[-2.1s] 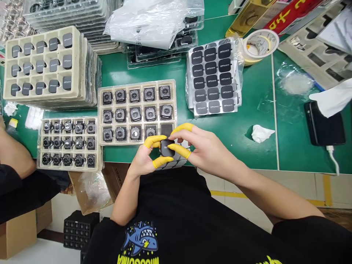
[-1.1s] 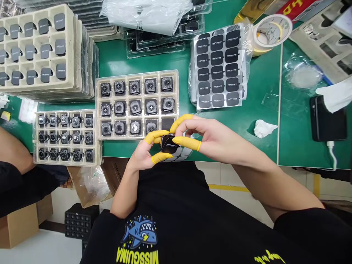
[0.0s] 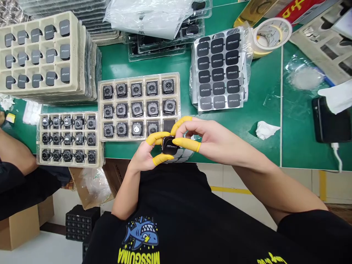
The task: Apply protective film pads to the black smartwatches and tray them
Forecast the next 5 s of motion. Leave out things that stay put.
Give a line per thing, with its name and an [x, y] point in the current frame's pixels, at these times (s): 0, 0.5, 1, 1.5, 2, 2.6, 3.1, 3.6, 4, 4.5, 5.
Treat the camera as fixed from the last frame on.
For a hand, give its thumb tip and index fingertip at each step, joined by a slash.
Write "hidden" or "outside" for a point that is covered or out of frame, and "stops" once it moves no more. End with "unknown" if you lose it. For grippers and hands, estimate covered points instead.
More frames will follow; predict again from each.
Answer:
black smartwatch: [169, 146] [169, 146] [168, 146] [169, 146] [165, 145] [169, 128] stops
black smartwatch: [169, 106] [169, 106] [169, 106] [169, 106] [169, 106] [169, 106] [169, 108] [154, 156] [155, 159] [154, 165] [153, 161]
clear sheet of film pads: [180, 155] [181, 155] [180, 155] [178, 160] [175, 157] [161, 161] [156, 161] [167, 172] [166, 172] [168, 175] [163, 172]
black protective film pad: [170, 144] [170, 145] [169, 145] [169, 146] [165, 144] [169, 128] stops
left hand: [172, 160]/[169, 134] [172, 160]/[169, 134] [172, 160]/[168, 135] [172, 162]/[168, 138] [166, 158]/[164, 135] [144, 168]/[143, 148] [143, 166]/[141, 149] [163, 169]/[158, 156] [169, 175]/[161, 151] [170, 174]/[160, 145] [159, 162]/[151, 148]
right hand: [170, 143]/[177, 145] [170, 143]/[178, 145] [172, 140]/[176, 141] [160, 148]/[169, 147] [160, 145]/[166, 144] [169, 118]/[171, 113] [167, 112]/[172, 103] [155, 160]/[153, 151] [160, 155]/[156, 151] [161, 159]/[155, 156] [158, 154]/[158, 158]

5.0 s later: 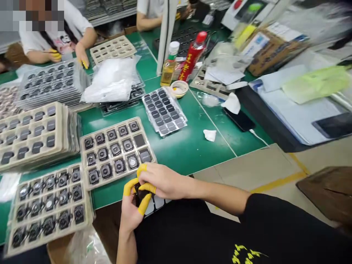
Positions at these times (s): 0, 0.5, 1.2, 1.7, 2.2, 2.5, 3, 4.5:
black smartwatch: [140, 192] [139, 196] [139, 183] [146, 180] [143, 190] [135, 190] [133, 194] [134, 196]
clear sheet of film pads: [156, 202] [165, 194] [159, 184] [164, 183] [160, 199] [153, 200] [156, 206] hidden
small crumpled white wipe: [210, 135] [210, 135] [211, 133] [171, 160] [132, 187] [130, 194] [128, 202] [127, 206]
left hand: [148, 192]/[139, 181] [142, 204]/[134, 189] [144, 192]/[135, 178] [153, 193]/[145, 173] [152, 202]/[145, 179] [148, 202]/[142, 178] [146, 206]/[143, 182] [145, 208]/[143, 183]
right hand: [143, 184]/[144, 187] [214, 97]/[217, 94] [210, 131]/[210, 129] [181, 158]/[175, 158] [146, 188]/[141, 188] [142, 193]/[140, 195] [139, 196]/[136, 200] [140, 201]/[137, 204]

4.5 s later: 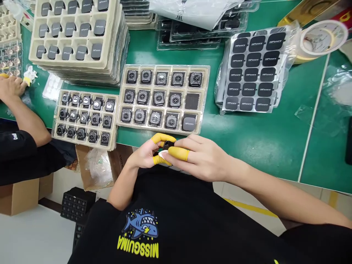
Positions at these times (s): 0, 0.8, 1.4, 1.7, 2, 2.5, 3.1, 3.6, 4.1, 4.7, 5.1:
clear sheet of film pads: hidden [181, 155] [174, 149] [181, 151] [180, 159] [180, 155] [176, 151] [177, 153] [178, 155] [180, 154] [176, 155]
small crumpled white wipe: [163, 154] [173, 139] [171, 159] [186, 144] [172, 143] [182, 149] [167, 158] [162, 142] [178, 146] [174, 134] [174, 150]
left hand: [170, 164]/[173, 141] [166, 164]/[168, 137] [163, 160]/[163, 135] [166, 163]/[166, 136] [167, 164]/[168, 137] [166, 164]/[166, 136] [166, 166]/[168, 141] [167, 163]/[168, 139] [162, 164]/[162, 136] stops
right hand: [171, 156]/[164, 157] [187, 140]/[172, 140] [182, 159]/[171, 161] [196, 146]/[180, 148] [184, 146]/[168, 145] [198, 148]/[177, 151] [178, 163]/[167, 165] [170, 153]/[164, 151] [196, 148]/[173, 146] [187, 142]/[169, 142] [187, 154]/[168, 154]

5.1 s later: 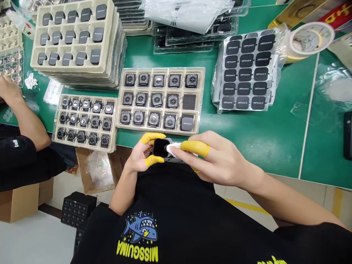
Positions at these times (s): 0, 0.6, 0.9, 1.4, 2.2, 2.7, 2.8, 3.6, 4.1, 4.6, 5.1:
black smartwatch: [161, 147] [163, 158] [175, 163] [175, 163] [179, 154] [167, 148] stops
clear sheet of film pads: [175, 154] [186, 151] [198, 157] [192, 161] [188, 147] [185, 146] [188, 142] [190, 152] [188, 152] [189, 149] [189, 149]
small crumpled white wipe: [173, 149] [245, 131] [250, 131] stops
black protective film pad: hidden hidden hidden hidden [181, 138] [204, 115] [212, 122] [174, 144] [173, 146] stops
left hand: [163, 163]/[162, 137] [163, 175]/[165, 146] [176, 184]/[183, 153] [178, 183]/[184, 152] [179, 177]/[183, 145] [170, 162]/[171, 137] [172, 160]/[172, 136] stops
right hand: [186, 153]/[167, 153] [249, 135]/[248, 132] [210, 145]/[202, 138] [184, 149]/[185, 149] [187, 135]/[184, 135] [214, 113]/[217, 116] [221, 117]/[224, 121] [173, 143]/[185, 145] [174, 140]/[183, 145] stops

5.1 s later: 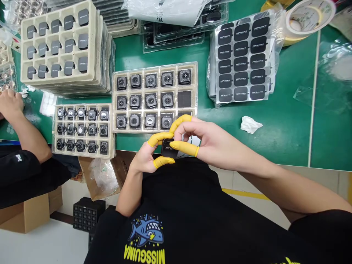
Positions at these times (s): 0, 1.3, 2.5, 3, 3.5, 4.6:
black smartwatch: [169, 148] [170, 146] [183, 98] stops
black smartwatch: [184, 76] [184, 76] [184, 76] [184, 76] [182, 76] [174, 148]
clear sheet of film pads: [188, 150] hidden [176, 154] [187, 151] [170, 154] [181, 161]
black protective film pad: [169, 148] [170, 145] [183, 98] stops
left hand: [172, 166]/[171, 136] [172, 163]/[170, 139] [160, 167]/[156, 139] [171, 176]/[172, 145] [163, 161]/[167, 146] [182, 161]/[175, 149]
right hand: [168, 146]/[179, 148] [159, 154]/[172, 147] [187, 96]/[189, 95] [183, 81]/[184, 73] [179, 82]/[182, 73] [182, 153]/[178, 142]

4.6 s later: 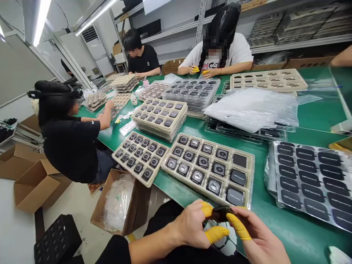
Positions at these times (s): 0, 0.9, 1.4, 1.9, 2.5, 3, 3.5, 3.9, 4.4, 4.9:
black smartwatch: [222, 213] [212, 210] hidden hidden [227, 201] [198, 193] [203, 211] [212, 209] [218, 212] [222, 202]
clear sheet of film pads: [224, 238] [221, 227] hidden hidden [246, 217] [247, 236] [245, 250] [236, 225] [237, 232] [258, 227]
small crumpled white wipe: [340, 257] [340, 257] [340, 257] [340, 257] [340, 257] [340, 257] [340, 257] [340, 257] [340, 257] outside
left hand: [228, 239]/[220, 219] [214, 227]/[208, 204] unknown
right hand: [230, 226]/[227, 212] [218, 210]/[213, 209] outside outside [260, 222]/[258, 218] [266, 242]/[254, 243] [273, 241]/[254, 237] [244, 226]/[240, 210] [243, 224]/[241, 213] outside

